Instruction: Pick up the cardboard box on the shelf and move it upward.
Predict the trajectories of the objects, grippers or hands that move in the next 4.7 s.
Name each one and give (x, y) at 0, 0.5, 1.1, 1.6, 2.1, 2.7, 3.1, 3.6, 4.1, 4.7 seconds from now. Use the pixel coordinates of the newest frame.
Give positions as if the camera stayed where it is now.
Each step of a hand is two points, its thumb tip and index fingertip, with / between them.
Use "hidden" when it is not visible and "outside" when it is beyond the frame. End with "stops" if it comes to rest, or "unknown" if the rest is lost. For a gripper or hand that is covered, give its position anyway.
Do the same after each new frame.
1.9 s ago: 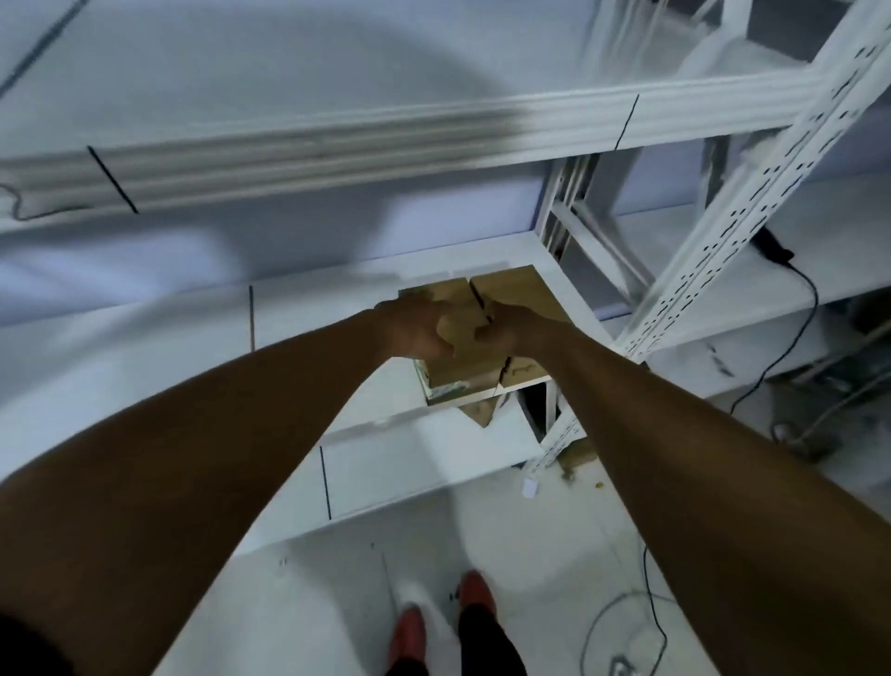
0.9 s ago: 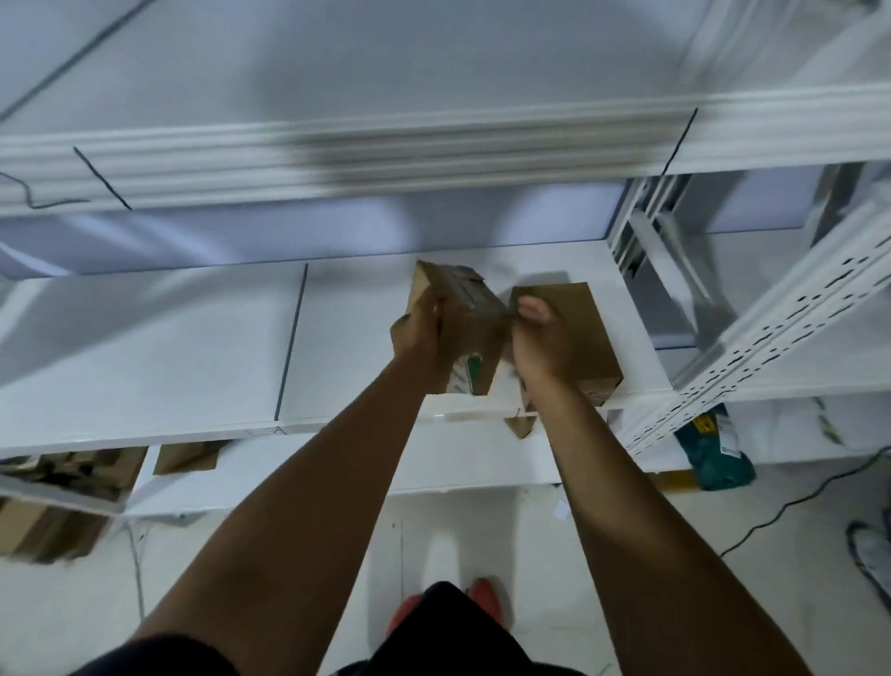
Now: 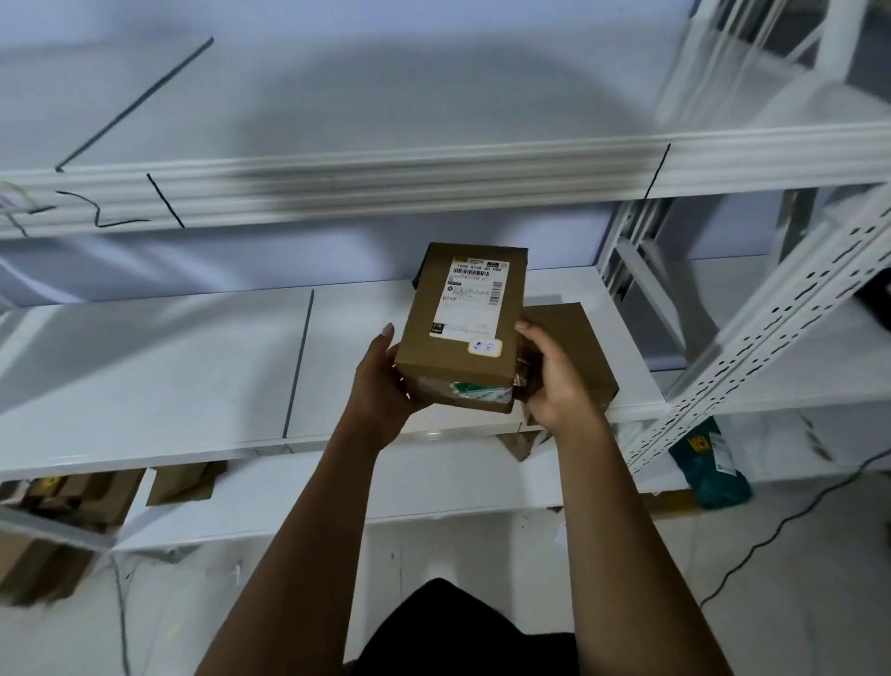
cardboard box with green and white tape: (465, 322) (459, 331) (472, 322) (470, 322) (473, 326) (483, 330) (474, 333) (477, 328) (463, 341) (276, 439)
left hand: (395, 333)/(428, 338) (415, 349)/(434, 345) (437, 357)/(436, 339) (439, 360)/(434, 337) (433, 360)/(434, 337) (439, 368)/(440, 342) (432, 369)/(432, 343) (430, 357)/(442, 343) (409, 365)/(435, 358) (190, 486)/(236, 457)
right hand: (509, 328)/(498, 329) (510, 341)/(498, 333) (523, 331)/(508, 317) (521, 329)/(507, 316) (524, 335)/(510, 322) (535, 340)/(519, 329) (524, 342)/(510, 330) (524, 339)/(513, 324) (512, 340)/(492, 335) (335, 462)/(344, 407)

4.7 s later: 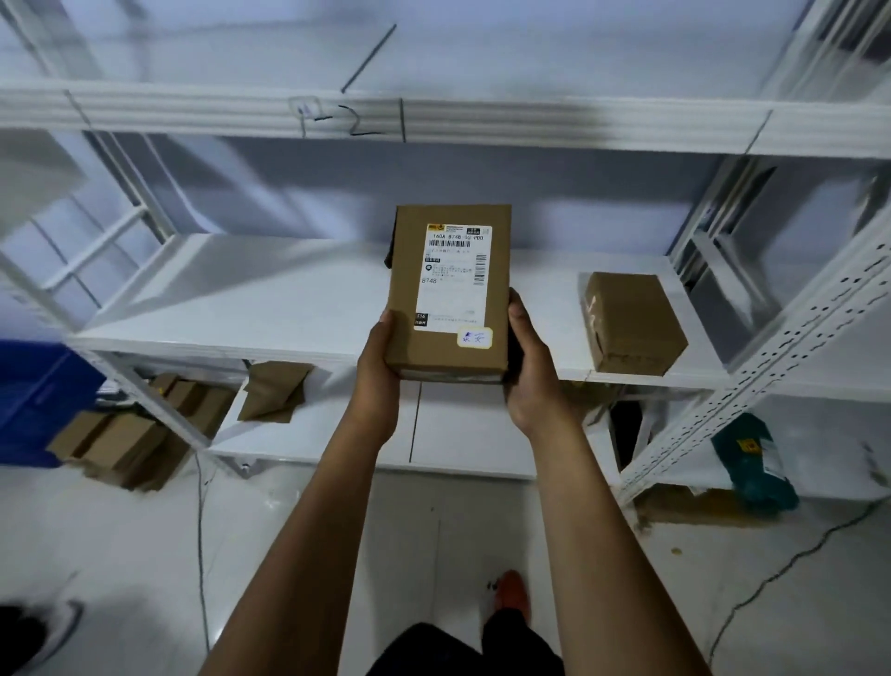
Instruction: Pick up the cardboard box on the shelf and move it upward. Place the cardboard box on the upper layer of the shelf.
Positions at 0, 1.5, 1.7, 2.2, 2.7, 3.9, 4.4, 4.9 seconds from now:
cardboard box with green and white tape: (450, 293) outside outside outside outside outside outside outside
left hand: (389, 315)/(414, 307) outside outside outside outside outside outside outside
right hand: (502, 301)/(491, 286) outside outside outside outside/(20, 28) outside outside (79, 112)/(141, 97)

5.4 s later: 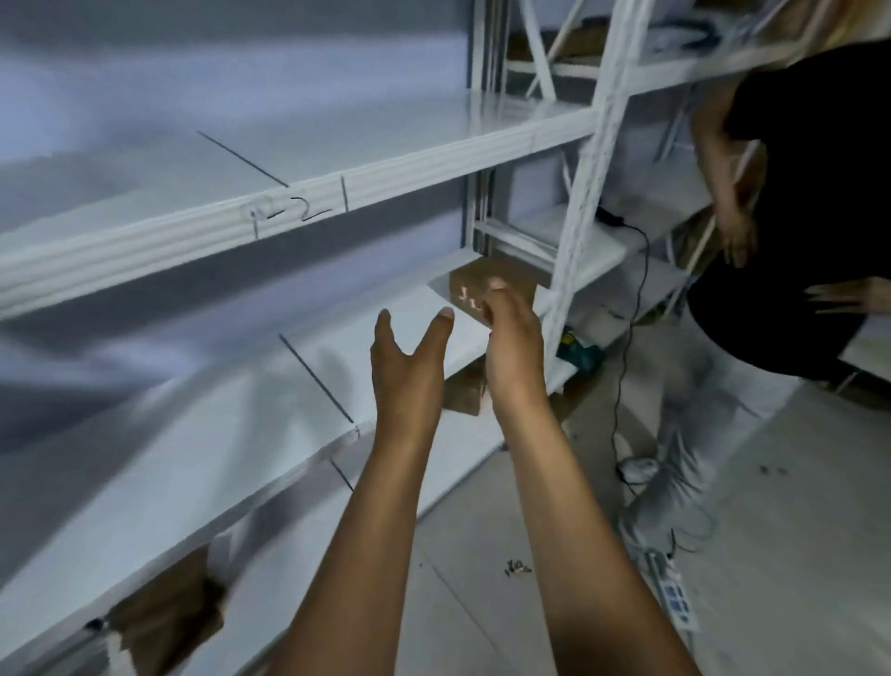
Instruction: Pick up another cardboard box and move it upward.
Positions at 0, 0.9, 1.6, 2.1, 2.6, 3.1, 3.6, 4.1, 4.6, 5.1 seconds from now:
brown cardboard box with white label: (490, 290) (490, 290) (484, 297) (483, 295) (459, 268) (453, 275) (459, 281) (454, 282) (414, 277) (415, 270)
left hand: (444, 304)/(384, 300) (511, 277)/(485, 287) (521, 276)/(493, 292) (521, 285)/(503, 271) (491, 273)/(484, 253) (479, 281)/(456, 278) (506, 266)/(469, 292) (470, 275)/(478, 281) (423, 292)/(443, 287) (403, 289)/(417, 284)
right hand: (491, 290)/(480, 276) (522, 261)/(510, 272) (527, 274)/(537, 270) (531, 274)/(525, 280) (523, 252)/(513, 248) (516, 255)/(509, 243) (512, 270)/(511, 253) (500, 278)/(498, 234) (466, 254)/(480, 246) (467, 252)/(463, 233)

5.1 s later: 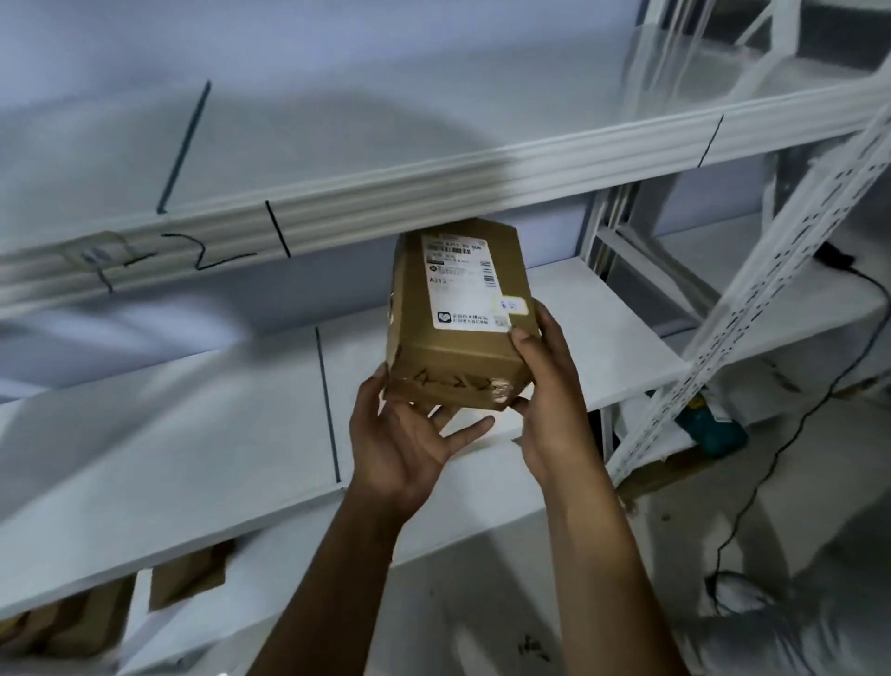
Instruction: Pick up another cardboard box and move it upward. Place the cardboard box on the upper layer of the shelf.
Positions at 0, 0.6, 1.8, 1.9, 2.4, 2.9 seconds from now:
brown cardboard box with white label: (459, 312) (432, 349) outside outside outside outside
left hand: (395, 372)/(434, 355) (382, 401)/(382, 379) outside outside outside outside
right hand: (511, 340)/(515, 303) (482, 386)/(491, 342) (57, 599)/(41, 536) (14, 670)/outside outside outside

